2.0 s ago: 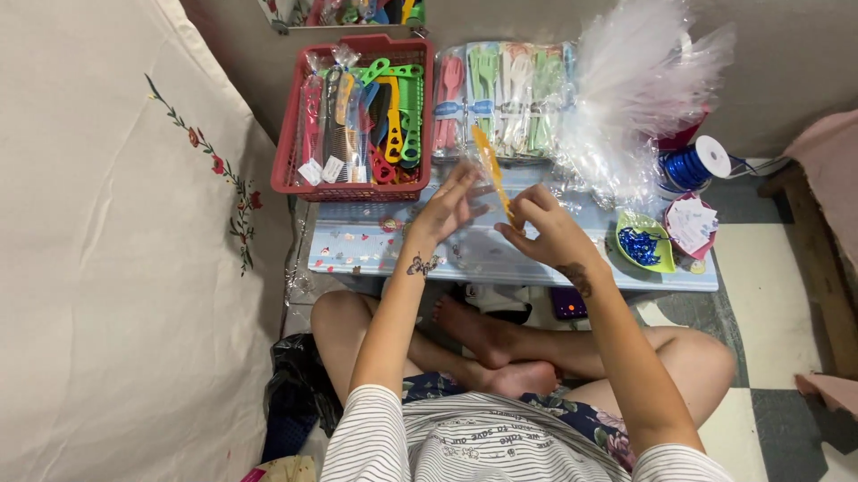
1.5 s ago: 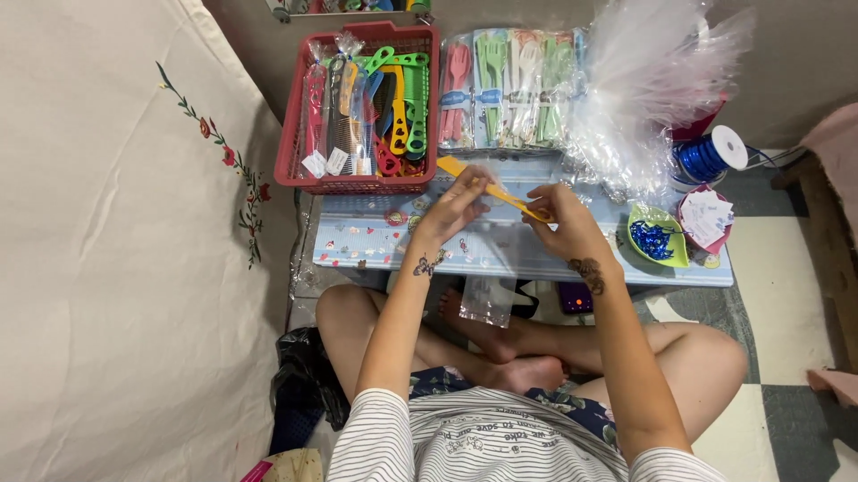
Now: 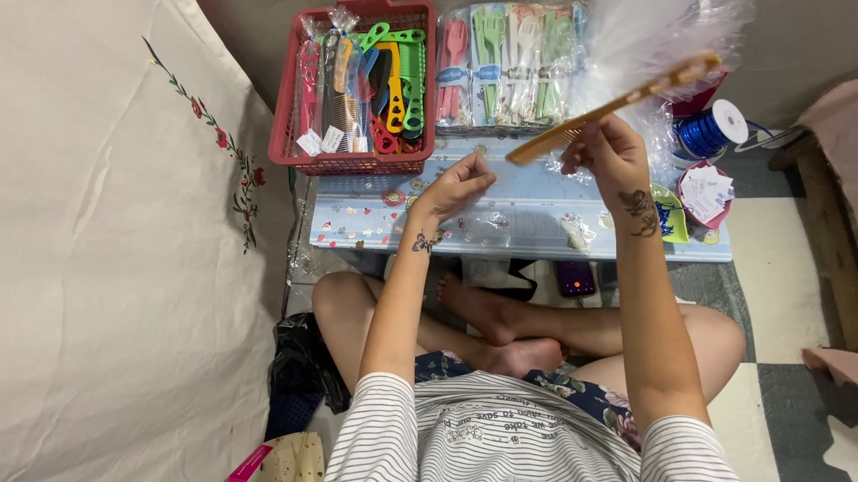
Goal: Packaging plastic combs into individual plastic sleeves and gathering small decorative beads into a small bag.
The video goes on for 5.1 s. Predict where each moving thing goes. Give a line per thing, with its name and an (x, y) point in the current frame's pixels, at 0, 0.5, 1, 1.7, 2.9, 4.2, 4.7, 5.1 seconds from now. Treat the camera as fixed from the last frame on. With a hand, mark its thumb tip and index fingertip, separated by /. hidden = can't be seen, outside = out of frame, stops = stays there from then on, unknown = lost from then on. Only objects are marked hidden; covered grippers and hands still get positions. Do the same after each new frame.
yellow comb with heart cutouts: (610, 107) (575, 90) (581, 79) (573, 94) (559, 73) (519, 83) (498, 85) (493, 90)
clear plastic sleeve: (493, 228) (490, 229) (494, 231) (483, 237) (469, 245) stops
left hand: (495, 178)/(483, 181) (498, 175)/(488, 179) (498, 183)/(490, 181) (497, 173)/(500, 172) (496, 178)/(485, 181) (502, 189)/(502, 165) stops
right hand: (592, 124)/(581, 127) (561, 109)/(562, 127) (564, 100)/(559, 108) (554, 120)/(563, 138) (553, 97)/(554, 107) (531, 108)/(540, 112) (512, 105)/(521, 110) (511, 108)/(519, 110)

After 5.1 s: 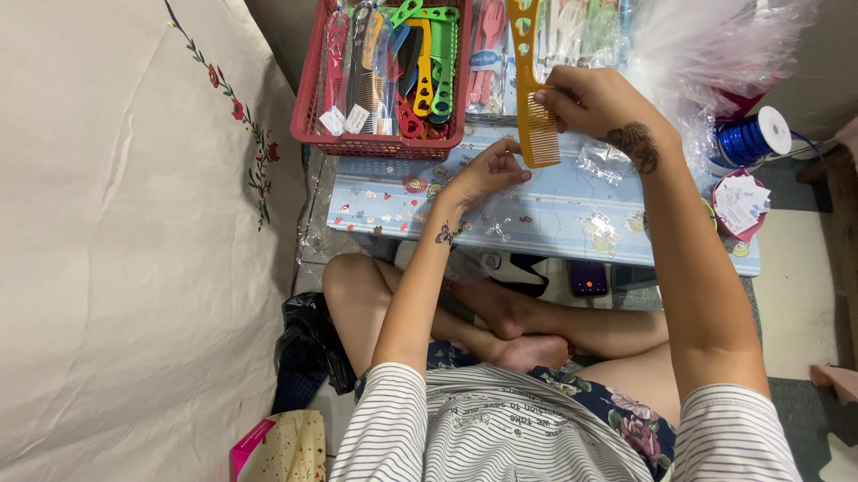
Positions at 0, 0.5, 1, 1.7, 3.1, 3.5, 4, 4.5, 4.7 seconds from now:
yellow comb with heart cutouts: (530, 78) (514, 90) (524, 110) (509, 108) (534, 155) (532, 144) (516, 173) (489, 203) (472, 230)
clear plastic sleeve: (488, 234) (526, 222) (493, 217) (532, 213) (511, 235) (507, 232) (494, 233) (482, 228) (478, 224)
left hand: (528, 179)/(529, 154) (524, 173)/(528, 153) (516, 155)/(513, 129) (510, 148)/(515, 128) (523, 175)/(519, 128) (531, 179)/(522, 130) (517, 156)/(514, 127) (505, 142)/(503, 115) (506, 144)/(506, 115)
right hand: (547, 98)/(555, 101) (525, 119)/(534, 120) (534, 150)/(538, 144) (542, 153)/(548, 154) (537, 133)/(540, 76) (542, 110)/(551, 102) (530, 138)/(533, 101) (535, 151)/(538, 137) (517, 172)/(517, 163)

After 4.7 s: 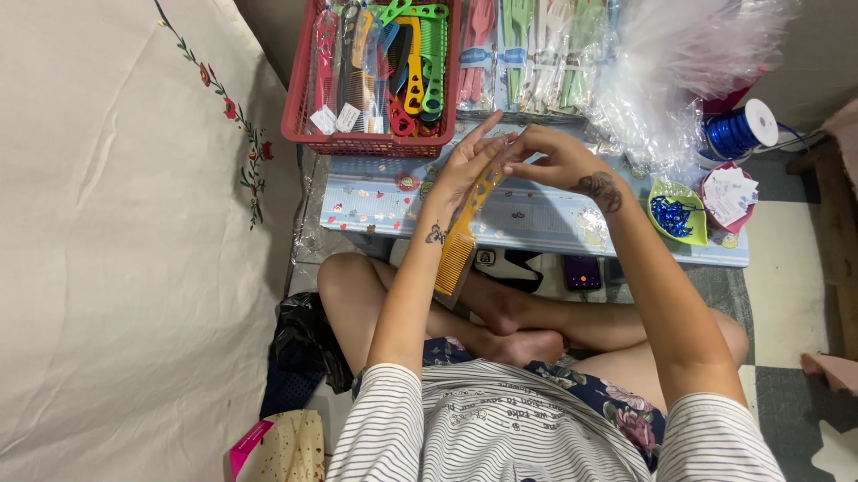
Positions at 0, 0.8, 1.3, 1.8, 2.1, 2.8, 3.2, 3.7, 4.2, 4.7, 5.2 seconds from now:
yellow comb with heart cutouts: (466, 228) (501, 194) (494, 215) stops
clear plastic sleeve: (472, 221) (494, 207) stops
left hand: (498, 140)/(498, 112) (510, 166)/(520, 161) stops
right hand: (509, 168)/(510, 160) (690, 165)/(691, 151) (736, 220)/(748, 199) (732, 222)/(737, 197) (725, 223)/(730, 188) (733, 209)/(736, 199) (737, 210)/(736, 196) (741, 210)/(742, 194) (713, 227)/(721, 192) (727, 221)/(737, 179) (771, 186)/(770, 167)

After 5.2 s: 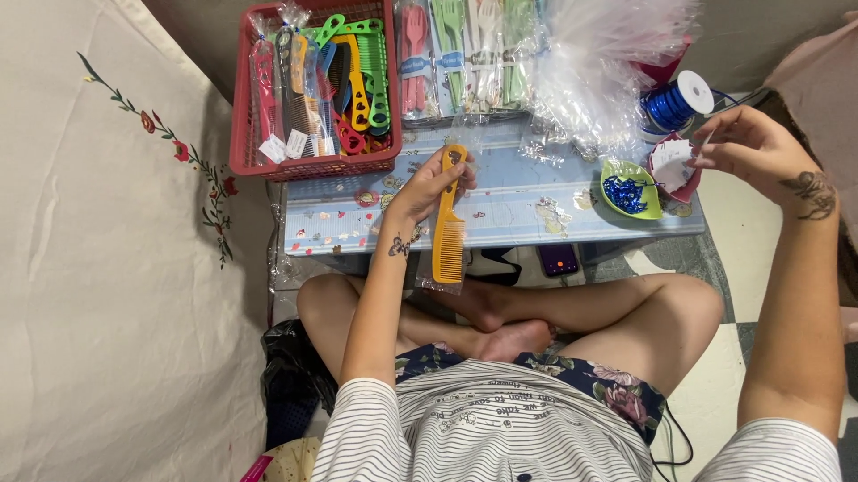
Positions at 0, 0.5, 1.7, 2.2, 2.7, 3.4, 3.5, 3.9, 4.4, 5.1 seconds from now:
yellow comb with heart cutouts: (449, 214) (451, 214) (456, 216) (453, 218) (468, 207) (454, 232) (460, 232) (462, 235) (462, 231) (439, 239)
clear plastic sleeve: (449, 209) (452, 207) (456, 211) (452, 213) (467, 210) (450, 232) (455, 232) (458, 235) (458, 231) (438, 239)
small white paper label: (692, 159) (576, 135) (471, 126) (461, 155) (456, 261) (442, 283) (449, 282) (450, 283) (451, 279) (419, 281)
left hand: (464, 168)/(471, 158) (462, 171)/(469, 149) (465, 174)/(473, 152) (464, 171)/(463, 151) (450, 151)/(455, 145) (459, 159)/(456, 157) (460, 159)/(457, 159) (458, 158)/(457, 163) (463, 159)/(456, 157) (462, 167)/(480, 165)
right hand: (712, 149)/(709, 131) (578, 146)/(577, 134) (481, 121)/(471, 115) (462, 125)/(467, 137) (477, 127)/(480, 128) (462, 159)/(468, 155) (461, 158)/(468, 155) (460, 167)/(469, 159) (463, 159)/(469, 153) (470, 167)/(468, 159)

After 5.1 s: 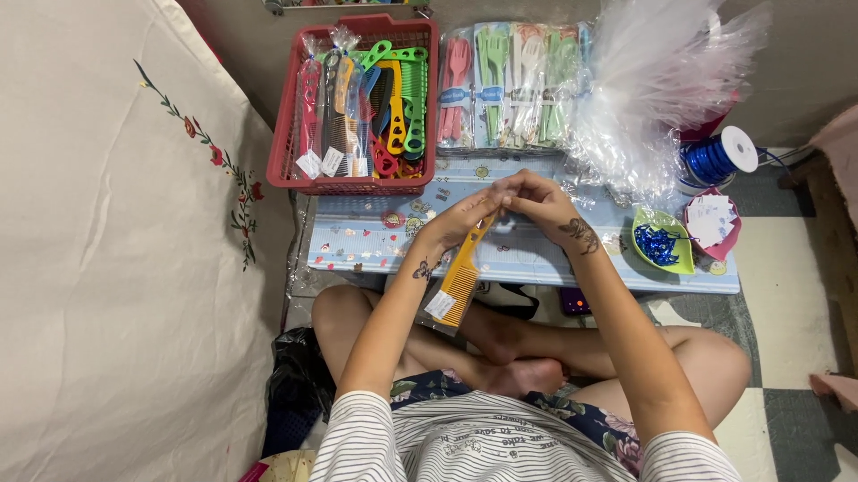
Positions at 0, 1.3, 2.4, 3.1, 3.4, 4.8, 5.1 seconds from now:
yellow comb with heart cutouts: (465, 265) (455, 266) (463, 265) (464, 266) (464, 265) (456, 241) (461, 241)
clear plastic sleeve: (464, 265) (457, 263) (462, 262) (465, 263) (464, 262) (455, 238) (460, 239)
small white paper label: (441, 305) (432, 304) (443, 307) (445, 307) (444, 306) (438, 286) (450, 287)
blue metallic twist tie: hidden hidden (682, 235) (687, 239) (680, 228) (486, 184) (487, 195)
left hand: (495, 196)/(512, 196) (491, 192)/(496, 204) (496, 193)/(500, 209) (497, 194)/(498, 211) (496, 193)/(499, 209) (475, 162)/(484, 161) (476, 158)/(479, 152)
right hand: (503, 199)/(502, 190) (504, 186)/(512, 175) (697, 241)/(701, 233) (701, 253)/(702, 243) (702, 247)/(706, 239) (488, 187)/(488, 188) (491, 181)/(493, 174)

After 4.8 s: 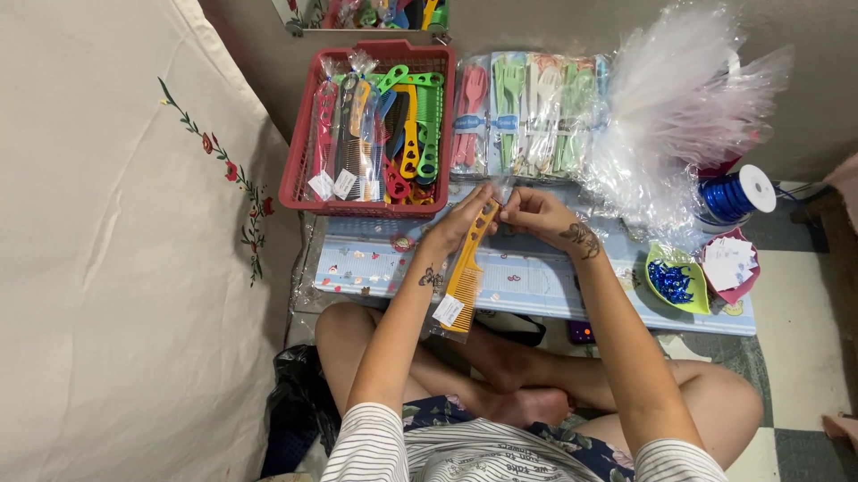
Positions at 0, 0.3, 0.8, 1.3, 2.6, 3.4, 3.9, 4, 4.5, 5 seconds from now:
small white paper label: (448, 311) (461, 313) (466, 318) (460, 309) (444, 315) (446, 315) (457, 314) (456, 316) (464, 321) (446, 316)
left hand: (490, 187)/(499, 187) (493, 185)/(494, 178) (496, 192)/(513, 184) (494, 199)/(496, 191) (494, 199)/(499, 196) (503, 207)/(495, 202) (497, 199)/(494, 192) stops
right hand: (504, 214)/(503, 215) (507, 207)/(508, 201) (505, 203)/(513, 197) (511, 199)/(517, 194) (507, 203)/(507, 194) (508, 204)/(507, 202) (514, 204)/(510, 196) (512, 204)/(509, 201) (510, 204)/(510, 203) (506, 208)/(506, 206)

